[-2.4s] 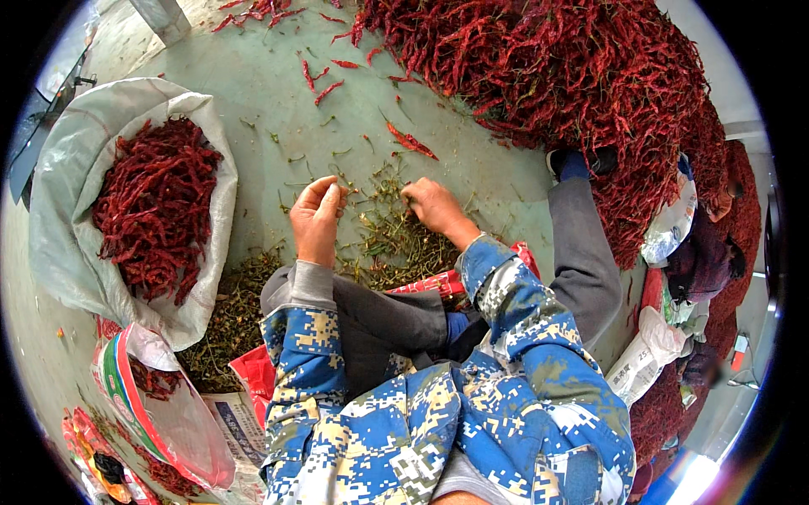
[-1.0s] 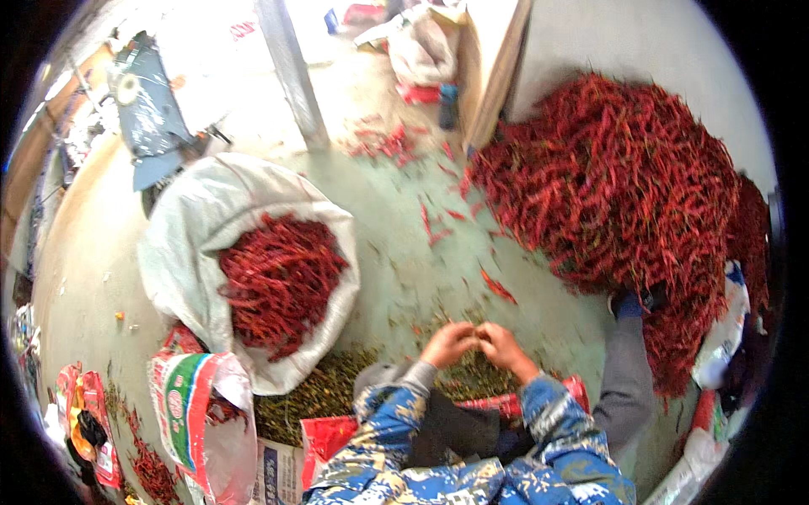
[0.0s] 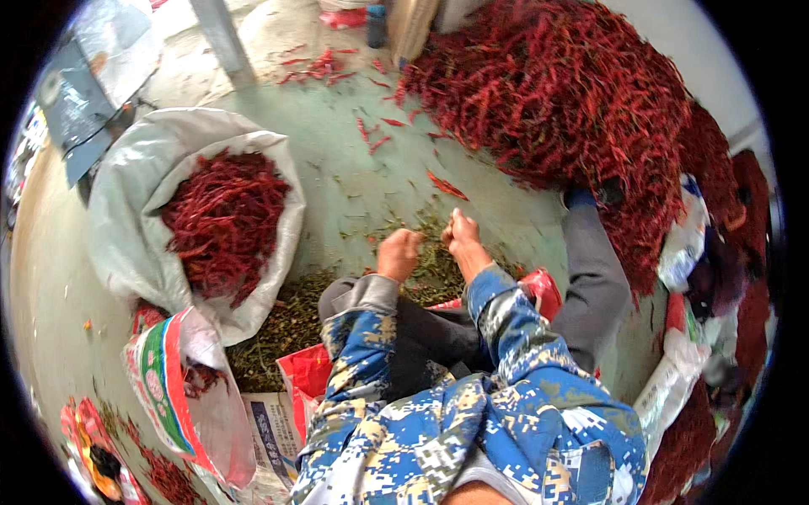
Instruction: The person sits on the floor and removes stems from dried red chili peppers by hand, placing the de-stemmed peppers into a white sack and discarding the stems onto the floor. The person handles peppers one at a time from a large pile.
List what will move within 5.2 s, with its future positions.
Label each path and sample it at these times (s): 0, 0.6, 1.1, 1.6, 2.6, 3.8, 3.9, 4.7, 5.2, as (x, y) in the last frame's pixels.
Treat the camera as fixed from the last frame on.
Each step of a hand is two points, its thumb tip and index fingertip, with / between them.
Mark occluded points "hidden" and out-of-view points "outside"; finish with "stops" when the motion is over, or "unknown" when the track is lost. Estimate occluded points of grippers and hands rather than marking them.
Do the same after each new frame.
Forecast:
long orange-red dried chili: (447, 187) (433, 179) (439, 190) (439, 197) (429, 243) (407, 197) (407, 195) hidden hidden
slender dried red chili: (378, 144) (378, 144) (378, 144) (378, 144) (378, 144) (378, 144) (378, 144) (398, 190) hidden
handful of dried red chilies: hidden hidden hidden (421, 230) (417, 217) (390, 200) (388, 198) (394, 197) (399, 202)
left hand: (415, 235)/(413, 240) (419, 235)/(414, 224) (437, 235)/(437, 231) (428, 237)/(430, 238) (429, 221)/(431, 217) (402, 192)/(402, 191) (401, 191)/(402, 191) (405, 192)/(407, 193) (409, 196)/(410, 199)
right hand: (456, 208)/(454, 219) (435, 186)/(440, 177) (439, 214)/(440, 220) (449, 179)/(456, 182) (427, 202)/(427, 195) (404, 154)/(404, 150) (397, 150)/(397, 145) (407, 184)/(404, 185) (408, 136)/(410, 136)

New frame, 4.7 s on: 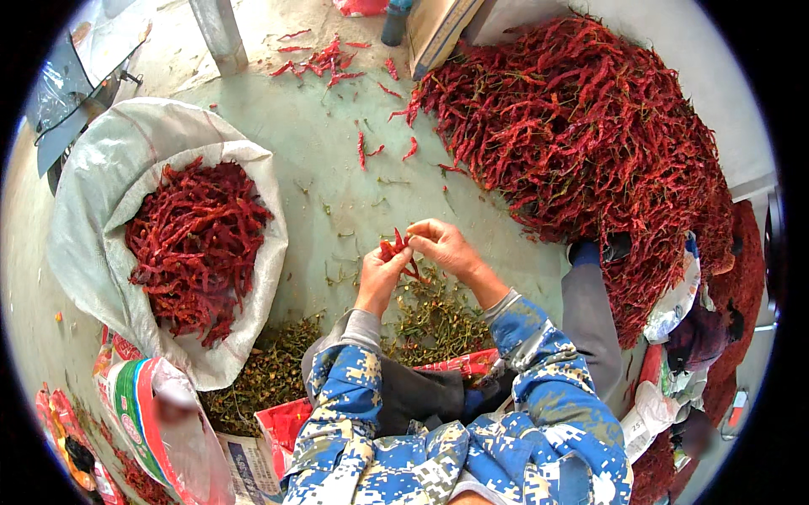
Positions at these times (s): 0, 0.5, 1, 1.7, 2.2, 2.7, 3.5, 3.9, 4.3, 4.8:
curved dried red chili: (412, 148) (412, 148) (415, 229) hidden hidden hidden hidden hidden hidden hidden
dark red dried chili: (451, 168) (451, 168) (451, 168) (451, 168) (451, 168) (434, 205) hidden hidden hidden hidden
handful of dried red chilies: (394, 251) (399, 257) (390, 252) (392, 255) (417, 271) (399, 258) (411, 262) (400, 254) (406, 259) (399, 249)
left hand: (408, 248)/(410, 248) (412, 252)/(412, 253) (407, 247)/(406, 237) (402, 246)/(403, 242) (425, 264)/(426, 264) (408, 249)/(410, 248) (421, 260)/(422, 261) (411, 251)/(413, 245) (419, 254)/(420, 251) (412, 246)/(413, 237)
right hand: (411, 240)/(408, 237) (416, 164)/(418, 163) (413, 213)/(414, 211) (410, 206)/(410, 205) (435, 202)/(440, 207) (430, 183)/(428, 174) (446, 196)/(452, 196) (437, 223)/(439, 224) (426, 257)/(426, 256) (418, 241)/(417, 244)

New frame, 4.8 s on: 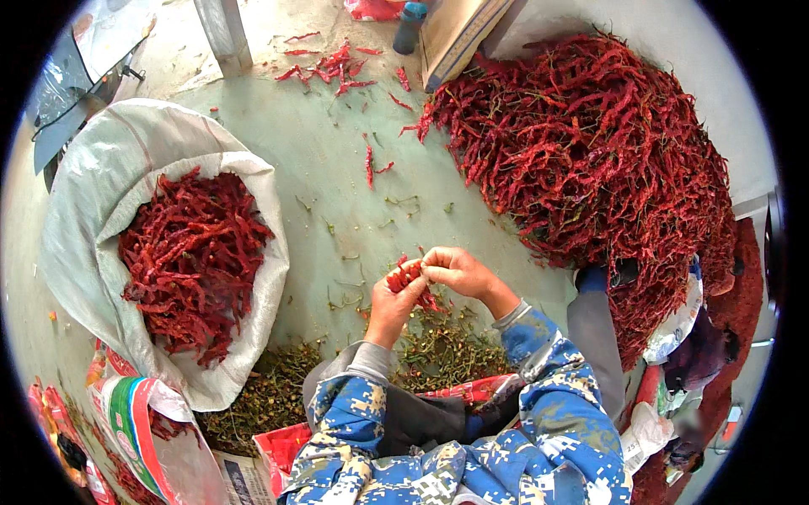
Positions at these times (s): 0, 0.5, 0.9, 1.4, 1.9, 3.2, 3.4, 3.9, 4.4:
handful of dried red chilies: (407, 278) (405, 281) (412, 285) (385, 281) (377, 275) (449, 349) (391, 357) hidden hidden
left hand: (421, 276)/(423, 266) (419, 279)/(417, 276) (426, 287)/(426, 284) (397, 272)/(398, 262) (391, 265)/(389, 255) (465, 351)/(462, 356) (399, 344)/(401, 347) (217, 305)/(202, 294) (315, 376)/(305, 362)
right hand: (427, 270)/(426, 272) (430, 277)/(434, 277) (424, 278)/(422, 294) (412, 201)/(410, 198) (403, 235)/(402, 228) (471, 314)/(472, 314) (488, 327)/(488, 326) (513, 387)/(512, 384) unknown

